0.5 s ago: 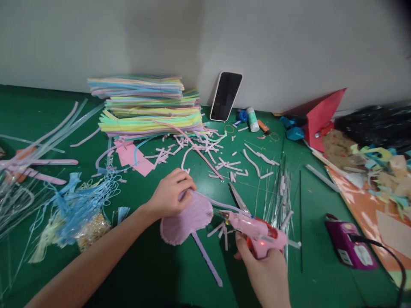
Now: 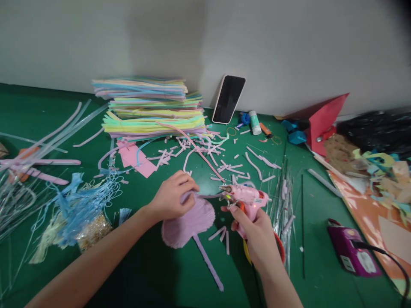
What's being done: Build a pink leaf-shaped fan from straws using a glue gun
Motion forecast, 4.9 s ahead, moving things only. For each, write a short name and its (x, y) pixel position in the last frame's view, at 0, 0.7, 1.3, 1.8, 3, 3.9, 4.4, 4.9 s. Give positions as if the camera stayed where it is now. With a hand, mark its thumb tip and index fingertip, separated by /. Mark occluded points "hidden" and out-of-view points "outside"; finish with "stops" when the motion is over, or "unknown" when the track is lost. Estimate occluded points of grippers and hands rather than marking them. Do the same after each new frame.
pink leaf-shaped fan: (188, 220) (188, 222) (187, 222) (188, 222) (188, 230) stops
pink glue gun: (249, 198) (248, 194) (247, 188) (252, 201) (244, 218) (237, 213) (238, 213) (240, 214)
left hand: (192, 194)/(198, 193) (194, 197)/(197, 199) (195, 197)/(197, 198) (197, 195)/(202, 193) (200, 205)/(197, 211) stops
right hand: (230, 204)/(230, 206) (229, 199)/(229, 200) (229, 193)/(228, 190) (234, 206)/(240, 214) (240, 222)/(249, 239) (235, 217)/(241, 228) (236, 218)/(242, 230) (238, 219)/(243, 232)

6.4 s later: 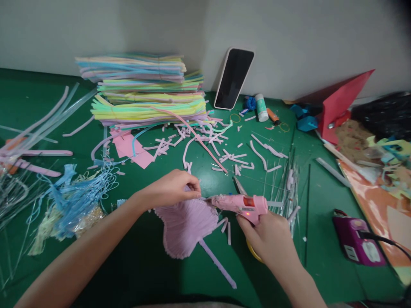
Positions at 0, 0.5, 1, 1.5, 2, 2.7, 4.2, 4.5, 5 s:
pink leaf-shaped fan: (186, 222) (186, 223) (187, 223) (187, 222) (187, 222) (192, 226) (193, 228) (193, 227) (191, 226)
pink glue gun: (245, 205) (248, 206) (253, 209) (257, 212) (258, 216) (327, 203) (276, 181) stops
left hand: (200, 195)/(197, 202) (199, 195)/(197, 202) (199, 195)/(197, 202) (199, 195)/(198, 201) (201, 194)/(199, 201) (192, 205)/(201, 199) (199, 204)/(207, 209) (199, 203)/(207, 208) (198, 199)/(205, 205)
right hand: (242, 211)/(249, 225) (246, 213)/(251, 228) (249, 215)/(259, 237) (254, 219)/(263, 240) (255, 222)/(258, 238) (301, 206)/(318, 230) (235, 220)/(224, 216) (233, 219)/(226, 216) (227, 221)/(224, 217)

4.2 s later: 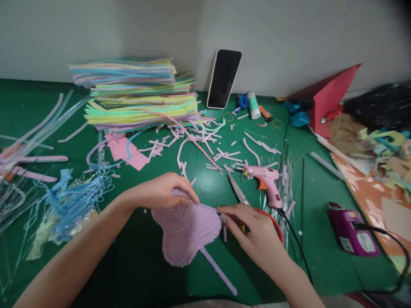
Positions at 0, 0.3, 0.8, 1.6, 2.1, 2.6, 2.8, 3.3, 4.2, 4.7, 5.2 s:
pink leaf-shaped fan: (187, 227) (187, 226) (185, 225) (187, 224) (196, 175) (209, 186) (212, 181) (222, 183) (219, 188) (216, 191) (213, 192)
left hand: (192, 203)/(200, 207) (192, 201)/(200, 206) (191, 198)/(199, 204) (191, 199)/(201, 200) (168, 150)/(204, 152) unknown
right hand: (228, 217)/(218, 214) (226, 216)/(219, 214) (221, 219)/(218, 214) (211, 226)/(209, 218) (201, 219)/(200, 216) (226, 184)/(224, 169) (227, 186)/(229, 181) (235, 192)/(239, 194) (232, 198)/(237, 196) (230, 201)/(238, 201) (224, 201)/(232, 202)

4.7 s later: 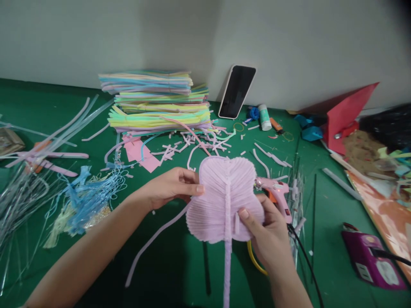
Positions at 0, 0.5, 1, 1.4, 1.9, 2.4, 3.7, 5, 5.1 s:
pink leaf-shaped fan: (226, 198) (222, 199) (218, 212) (216, 219) (214, 221) (216, 224) (213, 223) (206, 206) (206, 207)
left hand: (206, 193)/(200, 191) (205, 194)/(197, 193) (208, 208)/(195, 206) (209, 213)/(196, 210) (210, 212)/(195, 208) (215, 219)/(202, 214) (212, 217)/(200, 213) (196, 186)/(194, 175) (197, 188)/(195, 176)
right hand: (240, 210)/(247, 211) (234, 210)/(241, 212) (239, 189)/(236, 182) (213, 181)/(213, 189) (205, 186)/(206, 189) (208, 203)/(209, 199) (204, 203)/(208, 204) (234, 195)/(230, 195) (229, 195)/(229, 197)

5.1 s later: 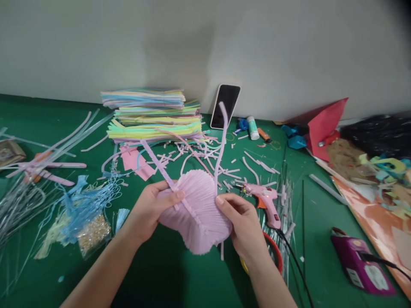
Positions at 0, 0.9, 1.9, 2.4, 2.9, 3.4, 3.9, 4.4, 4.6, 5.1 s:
pink leaf-shaped fan: (196, 212) (189, 213) (188, 218) (180, 180) (185, 194) (185, 241) (177, 230) (179, 231) stops
pink glue gun: (265, 194) (265, 194) (265, 194) (265, 194) (265, 194) (265, 194) (263, 194) (264, 204) (239, 199) (230, 197)
left hand: (187, 194)/(187, 183) (183, 196)/(185, 186) (184, 202)/(186, 190) (173, 190)/(176, 179) (184, 235)/(197, 217) (197, 218)/(197, 222) (184, 207)/(181, 208) (185, 209)/(184, 211) stops
right hand: (217, 200)/(217, 203) (208, 198)/(208, 201) (214, 196)/(216, 189) (231, 184)/(215, 198) (202, 207)/(193, 200) (204, 233)/(200, 238) (255, 200)/(270, 203) (252, 210)/(267, 213) (236, 208)/(249, 218) (229, 207)/(241, 215)

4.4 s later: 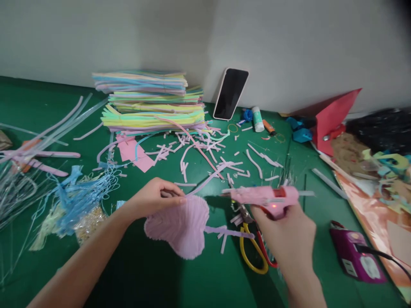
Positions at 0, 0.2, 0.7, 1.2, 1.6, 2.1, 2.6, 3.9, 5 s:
pink glue gun: (270, 198) (244, 193) (234, 190) (233, 191) (235, 190) (237, 192) (241, 195) (244, 197) (246, 200)
right hand: (255, 203)/(270, 206) (238, 202)/(252, 212) (231, 200)/(243, 209) (230, 200)/(243, 209) (231, 201)/(246, 209) (234, 202)/(249, 211) (238, 204)/(252, 213) (241, 206)/(255, 217) (243, 209)/(257, 220)

